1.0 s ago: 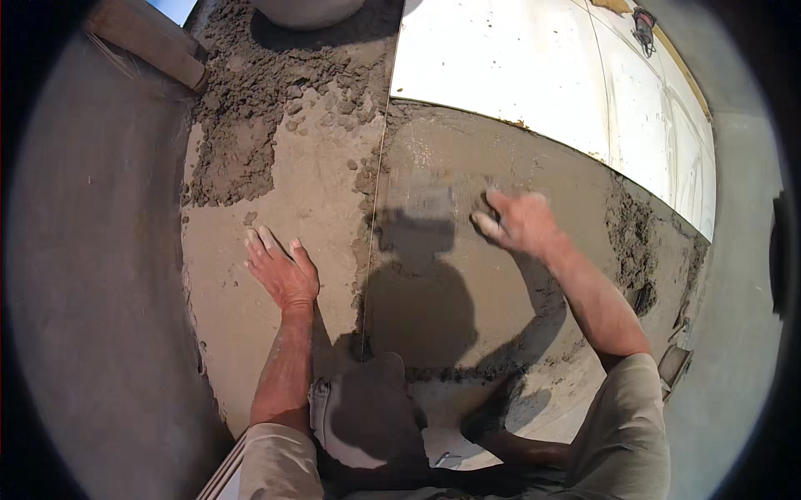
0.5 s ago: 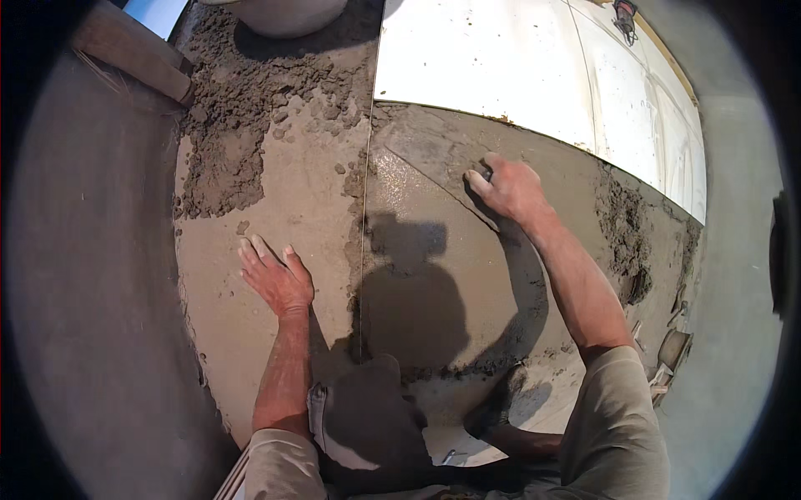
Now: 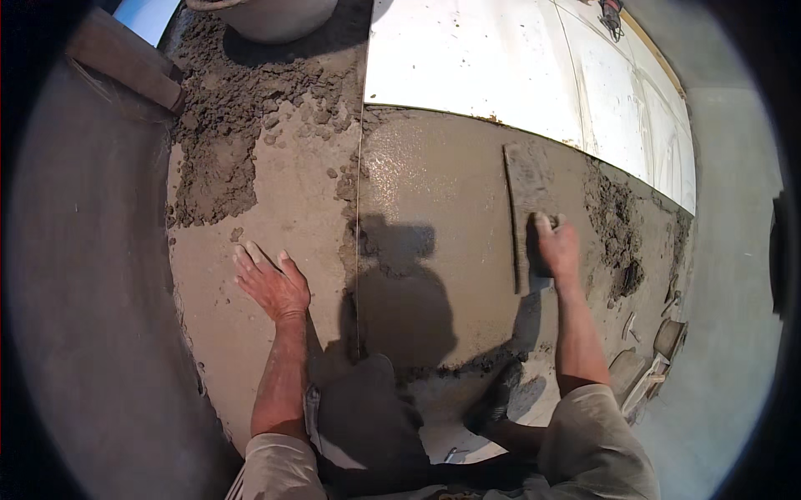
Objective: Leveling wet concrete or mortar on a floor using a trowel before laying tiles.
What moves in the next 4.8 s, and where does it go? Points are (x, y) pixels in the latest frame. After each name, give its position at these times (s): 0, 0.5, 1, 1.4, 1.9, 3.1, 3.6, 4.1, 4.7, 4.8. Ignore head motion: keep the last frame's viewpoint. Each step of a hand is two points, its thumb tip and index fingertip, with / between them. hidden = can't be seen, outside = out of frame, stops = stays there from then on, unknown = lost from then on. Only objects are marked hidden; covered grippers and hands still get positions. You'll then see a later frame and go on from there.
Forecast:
rectangular mortar trowel: (529, 215) (431, 206) (555, 245) (437, 212) (570, 224) (604, 309) (616, 283) (567, 309) (588, 326) (594, 327)
thin guide string: (358, 230) (358, 230) (358, 230) (358, 230) (358, 230) (368, 305) (373, 351) (367, 365) (360, 379) (359, 372)
right hand: (534, 218)/(546, 217) (426, 235)/(446, 242) (558, 243)/(563, 257) (402, 246)/(423, 242) (562, 227)/(572, 236) (600, 322)/(607, 323) (613, 287)/(616, 281) (551, 282)/(556, 273) (599, 324)/(599, 325) (605, 322)/(607, 324)

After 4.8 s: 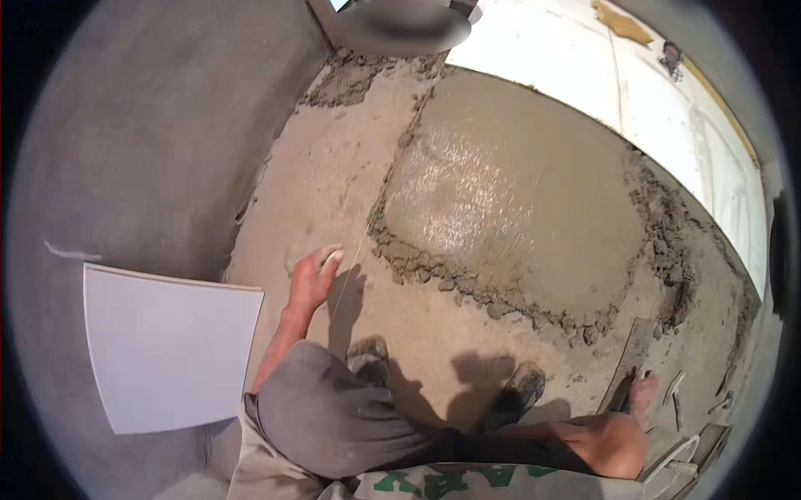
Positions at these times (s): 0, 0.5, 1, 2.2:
rectangular mortar trowel: (628, 366) (579, 417) hidden hidden
large white square tile: (169, 350) (169, 350) (169, 350) (129, 341)
thin guide string: (360, 240) (367, 216) hidden (297, 291)
left hand: (335, 260)/(331, 249) (339, 234)/(368, 232) (294, 240)/(328, 226) (175, 439)/(180, 427)
right hand: (642, 362)/(644, 371) (393, 301)/(393, 258) (429, 351)/(418, 328) (208, 316)/(196, 281)

